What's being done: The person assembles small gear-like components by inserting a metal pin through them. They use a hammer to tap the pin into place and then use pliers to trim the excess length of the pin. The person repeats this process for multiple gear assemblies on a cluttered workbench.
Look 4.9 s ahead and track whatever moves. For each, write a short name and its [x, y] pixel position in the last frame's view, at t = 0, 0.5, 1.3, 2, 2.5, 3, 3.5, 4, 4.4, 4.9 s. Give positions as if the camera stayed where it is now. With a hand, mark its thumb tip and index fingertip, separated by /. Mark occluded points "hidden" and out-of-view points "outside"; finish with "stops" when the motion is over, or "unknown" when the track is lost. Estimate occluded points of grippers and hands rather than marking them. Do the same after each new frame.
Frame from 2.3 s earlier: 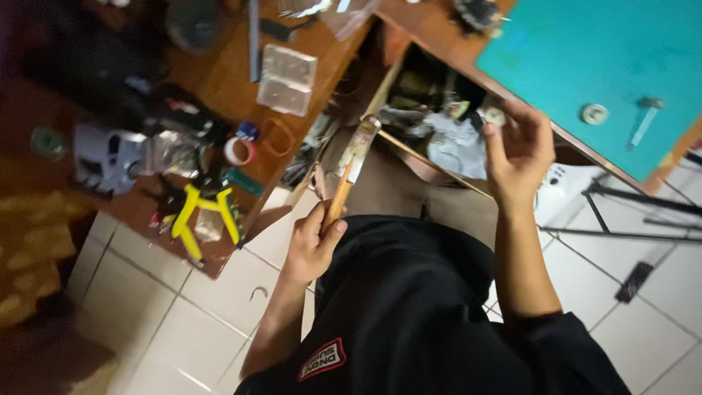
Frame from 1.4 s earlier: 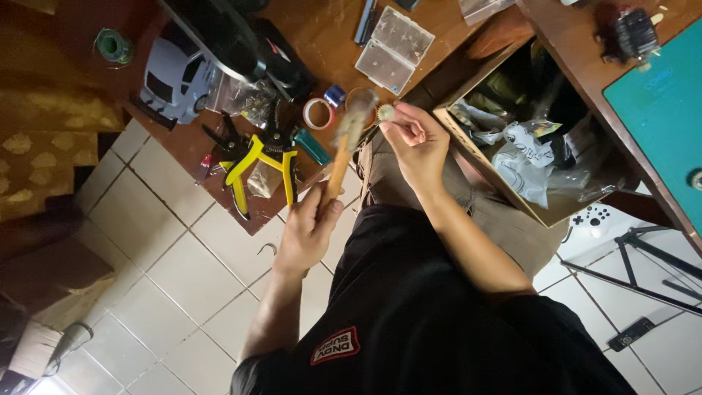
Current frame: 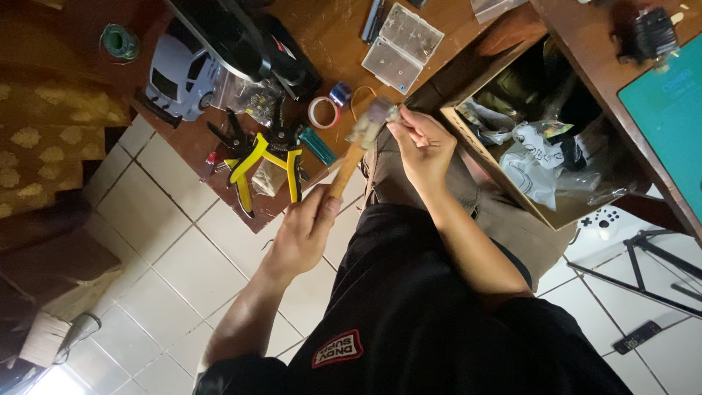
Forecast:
left hand: [335, 200]/[336, 202] [340, 202]/[336, 204] [336, 188]/[334, 189] [335, 199]/[332, 205] [338, 195]/[334, 196] [337, 192]/[335, 194] [332, 196]/[331, 196] [337, 188]/[335, 194] [334, 192]/[332, 191] [330, 194]/[331, 181]

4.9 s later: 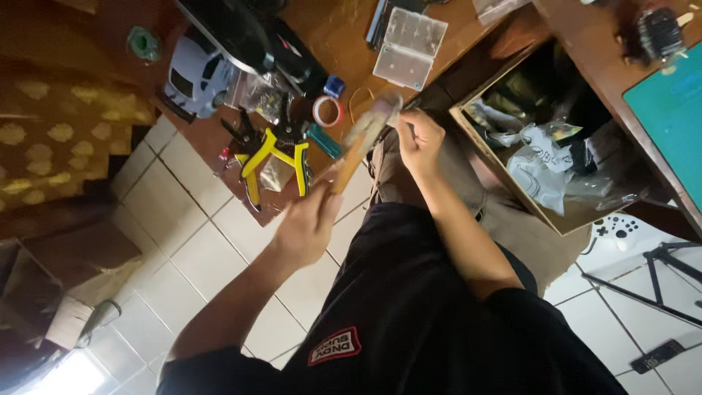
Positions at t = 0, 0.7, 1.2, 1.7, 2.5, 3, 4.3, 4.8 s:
claw hammer with wooden handle: [346, 170] [347, 173] [527, 175] outside outside stops
small white plastic gear: hidden [445, 140] [570, 219] [685, 313] [699, 336] hidden [623, 289] outside
left hand: [334, 195]/[336, 183] [335, 200]/[342, 206] [474, 195]/[464, 177] outside/[695, 110] outside [650, 323]/[667, 325] [609, 284]/[608, 281] outside
right hand: [400, 116]/[402, 115] [440, 152]/[437, 147] [570, 228]/[565, 221] [676, 321]/[668, 307] [667, 330]/[677, 316] [652, 329]/[663, 317] [617, 306]/[634, 293] outside

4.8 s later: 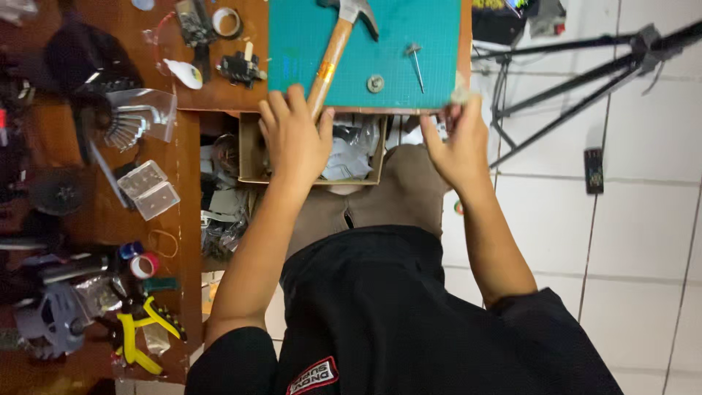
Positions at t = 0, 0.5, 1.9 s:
claw hammer with wooden handle: [328, 68] [330, 70] [260, 150]
small white plastic gear: [460, 97] [425, 79] [536, 87]
metal nail with wide head: [417, 66] [407, 64] [478, 92]
left hand: [333, 116]/[306, 102] [328, 102]/[308, 94] [262, 169]/[259, 182]
right hand: [422, 121]/[450, 114] [421, 78]/[422, 78] [480, 87]/[486, 87]

